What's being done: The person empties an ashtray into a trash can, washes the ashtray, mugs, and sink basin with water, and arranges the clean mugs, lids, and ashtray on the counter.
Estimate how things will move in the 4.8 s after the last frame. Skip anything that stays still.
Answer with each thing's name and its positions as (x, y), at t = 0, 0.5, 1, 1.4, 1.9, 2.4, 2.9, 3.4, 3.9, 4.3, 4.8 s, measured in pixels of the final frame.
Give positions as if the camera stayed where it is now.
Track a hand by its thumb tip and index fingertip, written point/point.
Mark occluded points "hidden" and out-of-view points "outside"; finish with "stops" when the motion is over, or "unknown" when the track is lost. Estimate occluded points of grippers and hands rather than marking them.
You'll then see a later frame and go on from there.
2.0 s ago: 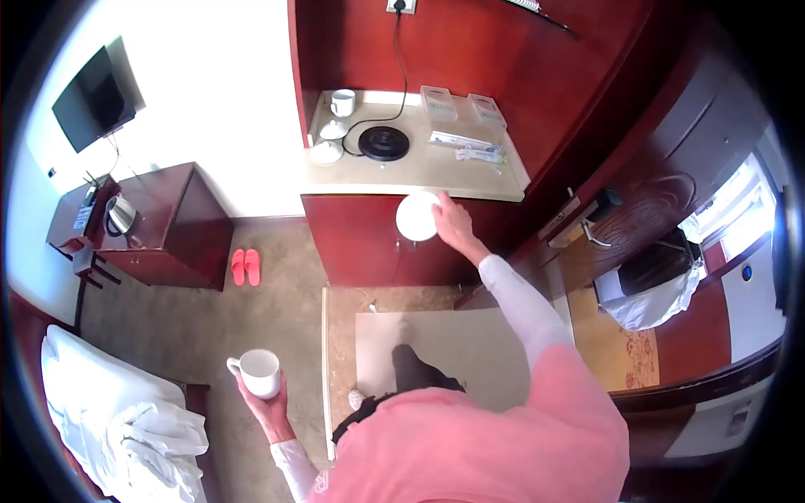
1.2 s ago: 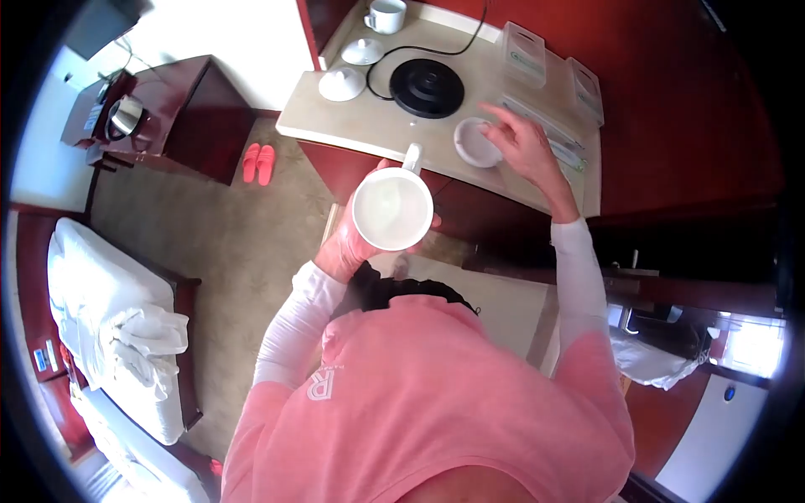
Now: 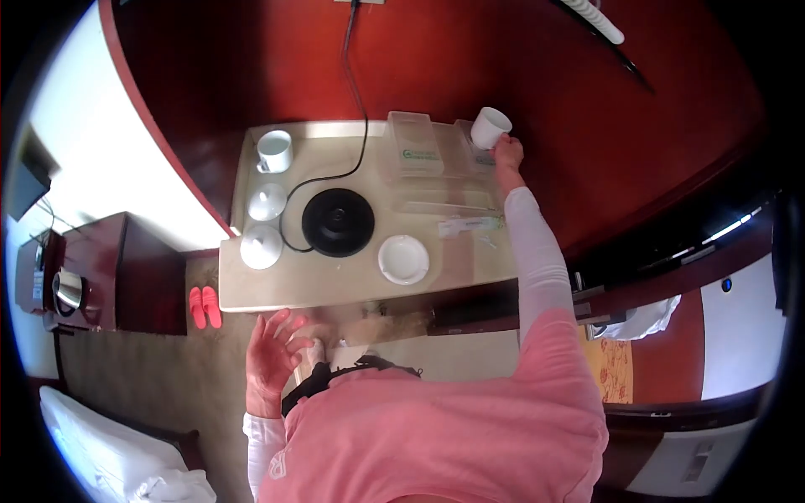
white ceramic mug: (274, 152) (274, 152) (276, 147) (277, 155) (309, 186) (424, 118) (414, 123) stops
white mug lid with knob: (267, 201) (267, 201) (267, 201) (267, 201) (267, 201) (267, 201) (267, 201) (264, 204) (256, 196) (275, 161) (381, 132)
white mug lid with knob: (260, 246) (260, 246) (260, 246) (260, 246) (260, 246) (260, 246) (260, 246) (260, 246) (265, 248) (261, 247) (260, 272)
left hand: (257, 318)/(286, 311) (229, 332)/(251, 322) (190, 363)/(203, 351) (197, 335)/(215, 324) (233, 316)/(255, 307) (231, 334)/(249, 323) (225, 340)/(242, 327) (224, 308)/(237, 300) (241, 260)/(231, 245) (240, 247)/(237, 239) (231, 261)/(256, 250)
right hand: (501, 133)/(498, 139) (332, 159)/(340, 158) (243, 167)/(242, 173) (261, 185)/(264, 196) (312, 215)/(318, 222) (426, 126)/(420, 137) (402, 124)/(418, 121) (245, 206)/(249, 196) (245, 192)/(247, 185) (269, 162)/(266, 167) (388, 116)/(386, 123)

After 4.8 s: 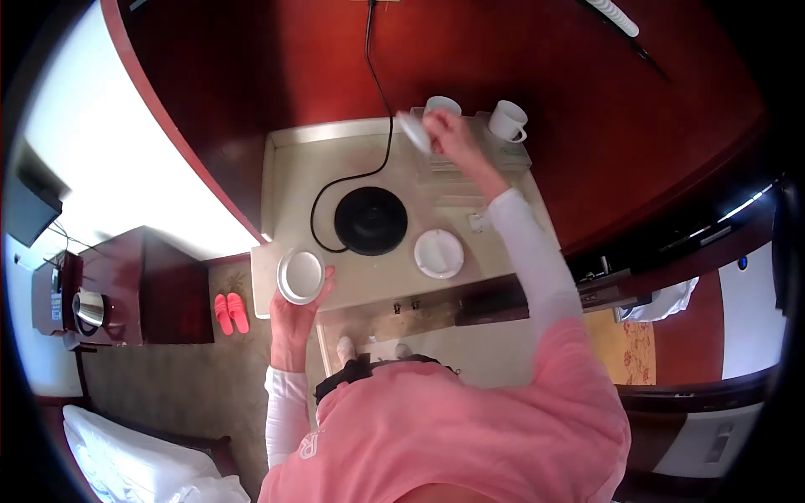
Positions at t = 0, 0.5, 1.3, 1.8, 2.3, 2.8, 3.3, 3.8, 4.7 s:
white round ashtray: (439, 254) (439, 254) (439, 254) (439, 254) (439, 254) (456, 264) (370, 354) outside (109, 272)
white mug lid with knob: (414, 132) (442, 104) (459, 109) stops
white mug lid with knob: (301, 277) (320, 287) (422, 254) (529, 108) (517, 114) (533, 130) stops
left hand: (278, 270)/(302, 256) (273, 289)/(318, 265) (389, 234)/(430, 231) (348, 270)/(372, 251) (323, 319)/(338, 296) (374, 355)/(384, 337) (316, 433)/(323, 413) outside (114, 433)/(119, 430)
right hand: (424, 118)/(422, 124) (446, 94)/(451, 92) (443, 231)/(431, 241) (521, 121)/(527, 102) (511, 123)/(512, 105) (462, 266)/(465, 251) (362, 374)/(356, 358) outside (100, 280)/(103, 277)

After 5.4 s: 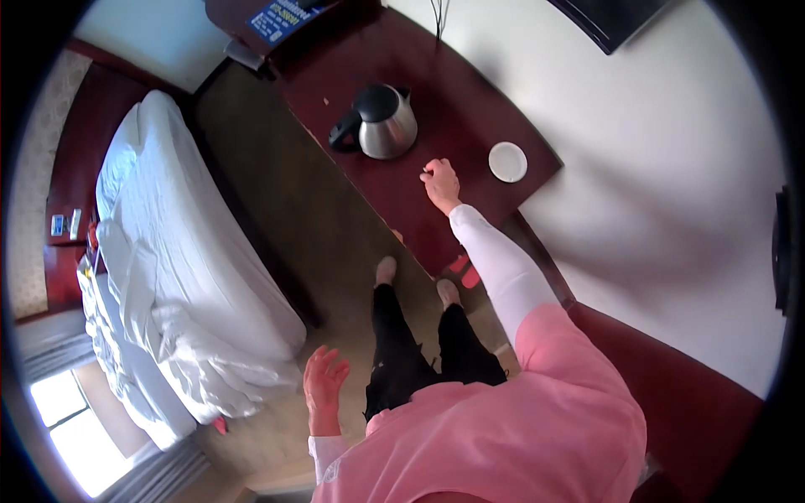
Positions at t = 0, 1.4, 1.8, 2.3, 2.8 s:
steel electric kettle: (382, 123) (471, 445) outside (512, 501) outside
left hand: (318, 356)/(323, 346) (445, 488)/(448, 480) outside outside outside
right hand: (425, 172)/(431, 168) outside outside outside outside

